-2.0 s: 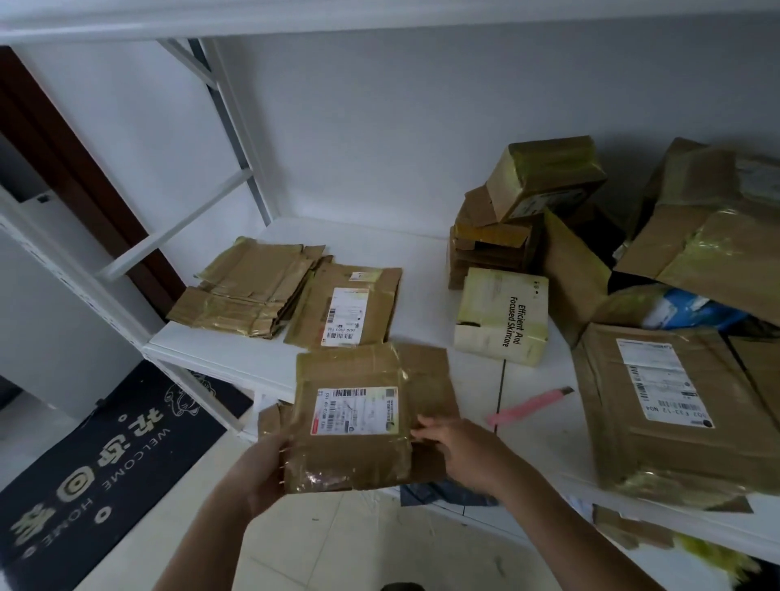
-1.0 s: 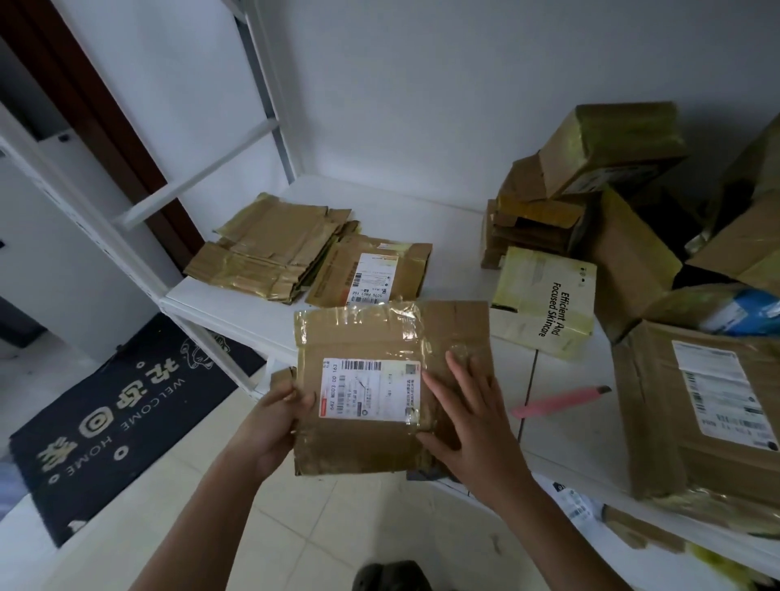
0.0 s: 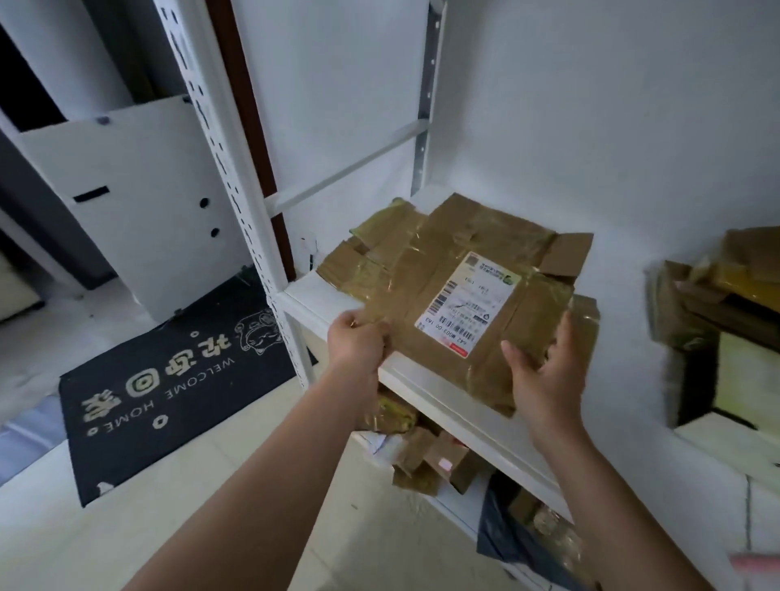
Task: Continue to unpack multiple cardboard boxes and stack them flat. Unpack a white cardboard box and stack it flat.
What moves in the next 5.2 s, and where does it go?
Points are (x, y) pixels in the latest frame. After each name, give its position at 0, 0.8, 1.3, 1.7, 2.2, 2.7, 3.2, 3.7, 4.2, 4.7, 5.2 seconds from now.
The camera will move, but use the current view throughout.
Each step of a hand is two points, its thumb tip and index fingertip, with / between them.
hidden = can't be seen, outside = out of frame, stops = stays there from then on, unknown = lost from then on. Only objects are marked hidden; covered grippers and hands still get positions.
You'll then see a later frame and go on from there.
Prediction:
flattened brown cardboard box with red-marked label: (470, 300) (404, 266) (410, 253) stops
white printed cardboard box: (737, 402) (737, 402) (737, 402) (737, 402) (737, 402) (652, 426) (660, 449) (646, 456) (645, 457) (660, 462) (682, 474)
pink utility knife: (758, 564) (758, 564) (758, 564) (758, 564) (758, 564) (758, 564) (758, 564) outside outside outside outside
left hand: (390, 324)/(378, 313) (355, 283)/(360, 252) (395, 273)/(397, 230) (554, 383)/(561, 330) (728, 443)/(695, 382) (672, 441)/(648, 409) (662, 498)/(637, 477) (735, 445)/(677, 375) (721, 443)/(677, 376) (737, 443)/(677, 377) outside/(725, 393)
right hand: (504, 342)/(568, 306) (424, 287)/(435, 269) (449, 287)/(467, 259) (701, 406)/(754, 371) outside outside outside outside outside outside outside

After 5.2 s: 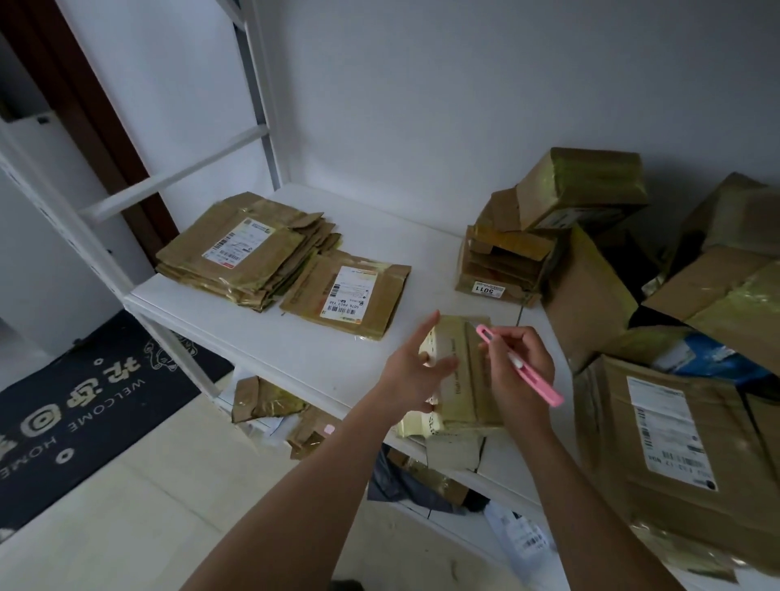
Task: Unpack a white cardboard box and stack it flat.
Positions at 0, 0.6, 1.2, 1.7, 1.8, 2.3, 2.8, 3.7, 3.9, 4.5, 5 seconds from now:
white printed cardboard box: (457, 384) (451, 382) (454, 382) (452, 380) (450, 377) (448, 388) (406, 417) (455, 404) stops
pink utility knife: (520, 367) (496, 344) (479, 338) (506, 409) (508, 429) (567, 484) (517, 457) (565, 444) (552, 440) (549, 430) (558, 443)
left hand: (459, 357)/(436, 311) (446, 340)/(426, 310) (446, 340)/(425, 311) (445, 342)/(425, 311) (443, 341)/(424, 310) (452, 348)/(441, 316) (424, 355)/(388, 340) (459, 370)/(464, 341) (453, 373)/(459, 341) (463, 376)/(464, 344) (464, 377)/(465, 344)
right hand: (491, 340)/(491, 338) (473, 324)/(471, 325) (460, 320)/(458, 323) (473, 384)/(477, 402) (474, 395)/(477, 414) (550, 437)/(548, 435) (515, 416)/(512, 422) (555, 409)/(551, 402) (542, 405)/(537, 400) (540, 392)/(532, 392) (544, 407)/(539, 414)

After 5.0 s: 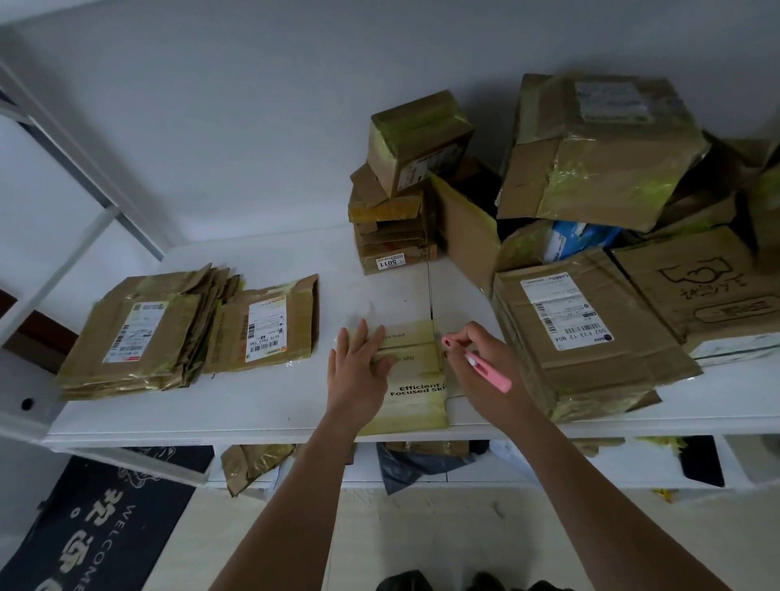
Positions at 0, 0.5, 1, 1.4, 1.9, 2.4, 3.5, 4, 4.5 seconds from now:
white printed cardboard box: (402, 378) (402, 380) (400, 380) (407, 377) (398, 366) (391, 368) (392, 370) (385, 399) (383, 377)
pink utility knife: (481, 367) (488, 395) (481, 350) (505, 376) (499, 353) (482, 350) (507, 370) (456, 388) (455, 350)
left hand: (389, 351)/(380, 321) (388, 355)/(383, 323) (409, 358)/(374, 315) (386, 354)/(399, 324) (404, 392)/(399, 317) (410, 367)/(395, 318) (415, 366)/(392, 316) (390, 363)/(384, 368) (374, 357)/(366, 326)
right hand: (452, 344)/(449, 353) (458, 371)/(456, 381) (453, 326)/(452, 327) (476, 343)/(474, 339) (471, 324)/(468, 325) (449, 330)/(446, 331) (472, 342)/(469, 348) (463, 354)/(454, 328) (380, 356)/(410, 311)

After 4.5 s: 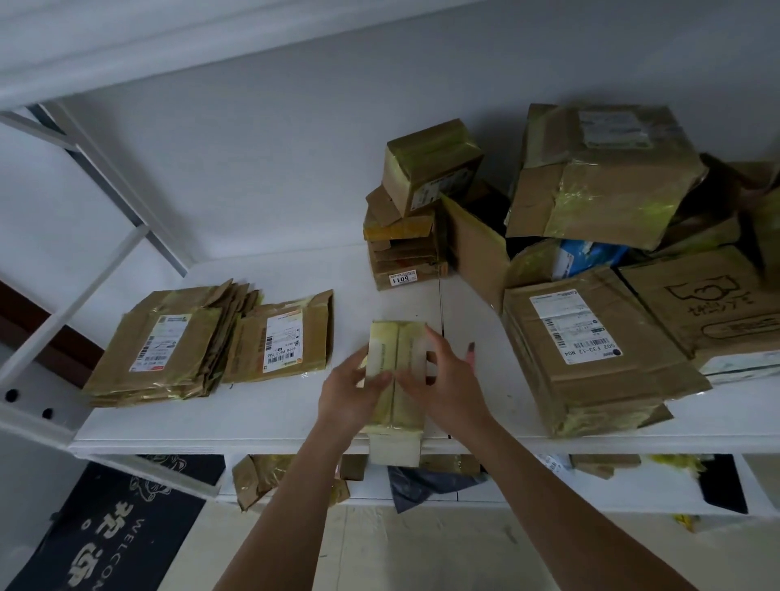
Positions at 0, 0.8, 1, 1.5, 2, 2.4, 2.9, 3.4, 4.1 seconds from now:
white printed cardboard box: (396, 388) (390, 390) (392, 389) (405, 388) (417, 384) (401, 379) (384, 353) (362, 401) (377, 377)
left hand: (388, 367)/(380, 338) (383, 377)/(373, 353) (385, 375)/(373, 351) (386, 368)/(379, 350) (380, 362)/(380, 385) (365, 337)/(369, 329) (340, 388)/(328, 352) (331, 422)/(337, 422) (353, 378)/(336, 358)
right hand: (394, 366)/(422, 324) (367, 370)/(412, 343) (371, 370)/(413, 344) (431, 377)/(445, 330) (456, 392)/(467, 346) (457, 339)/(459, 360) (446, 339)/(434, 339) (428, 422)/(415, 395) (431, 348)/(432, 362)

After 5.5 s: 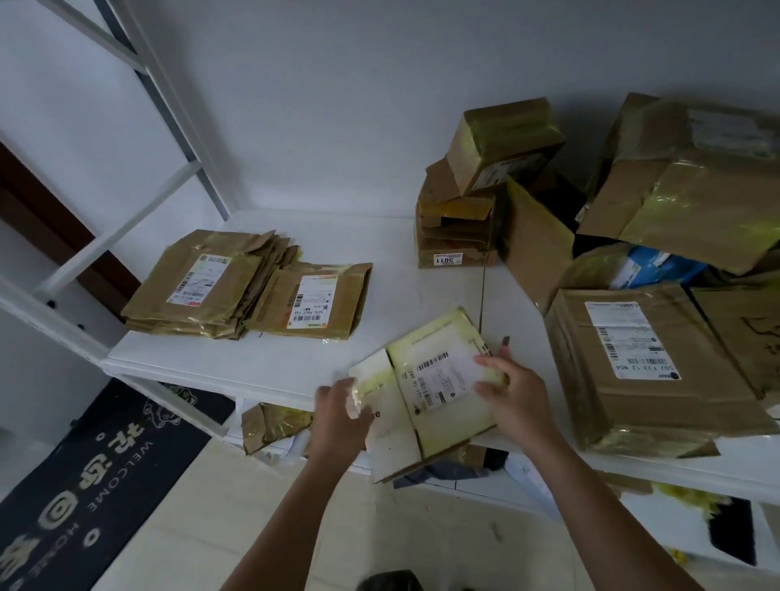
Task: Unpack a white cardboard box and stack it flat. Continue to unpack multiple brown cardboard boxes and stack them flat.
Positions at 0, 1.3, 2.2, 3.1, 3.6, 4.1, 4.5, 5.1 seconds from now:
white printed cardboard box: (424, 392) (318, 301) (313, 295) stops
pink utility knife: (503, 349) (503, 349) (503, 349) (503, 349) (503, 349) (523, 382) (565, 329) (536, 295)
taped brown cardboard box with white label: (646, 366) (646, 366) (646, 366) (478, 306) (405, 352) (424, 345) (486, 362) (494, 371)
left hand: (372, 408)/(354, 381) (302, 327)/(302, 308) (526, 360)/(511, 343) (527, 317)/(508, 309) (424, 349)/(393, 319) (425, 342)/(404, 318) (507, 357)/(468, 336) (501, 355)/(473, 348)
right hand: (475, 383)/(474, 356) (338, 325)/(346, 306) (634, 353)/(660, 322) (591, 367)/(588, 342) (491, 389)/(472, 363) (555, 392)/(546, 375) (533, 312)/(533, 315) (509, 284)/(510, 283)

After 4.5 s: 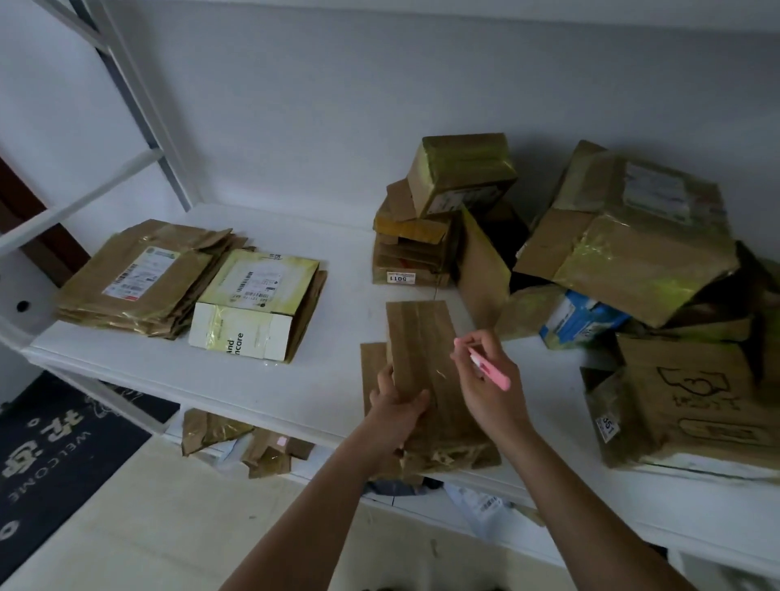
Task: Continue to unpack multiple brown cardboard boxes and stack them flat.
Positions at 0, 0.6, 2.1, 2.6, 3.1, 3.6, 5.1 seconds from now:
pink utility knife: (485, 366) (465, 328) (501, 435) (593, 501) (559, 457) (526, 404) (526, 403)
taped brown cardboard box with white label: (429, 383) (436, 392) (422, 385) (433, 387) (404, 381) (385, 383) (383, 381)
left hand: (431, 386)/(401, 360) (427, 384)/(404, 372) (424, 390)/(426, 399) (428, 388)/(385, 332) (400, 329)/(359, 310) (424, 385)/(410, 340) (419, 382)/(413, 343)
right hand: (457, 345)/(459, 348) (442, 314)/(443, 313) (459, 420)/(474, 438) (549, 450)/(556, 461) (541, 408)/(542, 411) (502, 374)/(504, 378) (502, 374)/(505, 382)

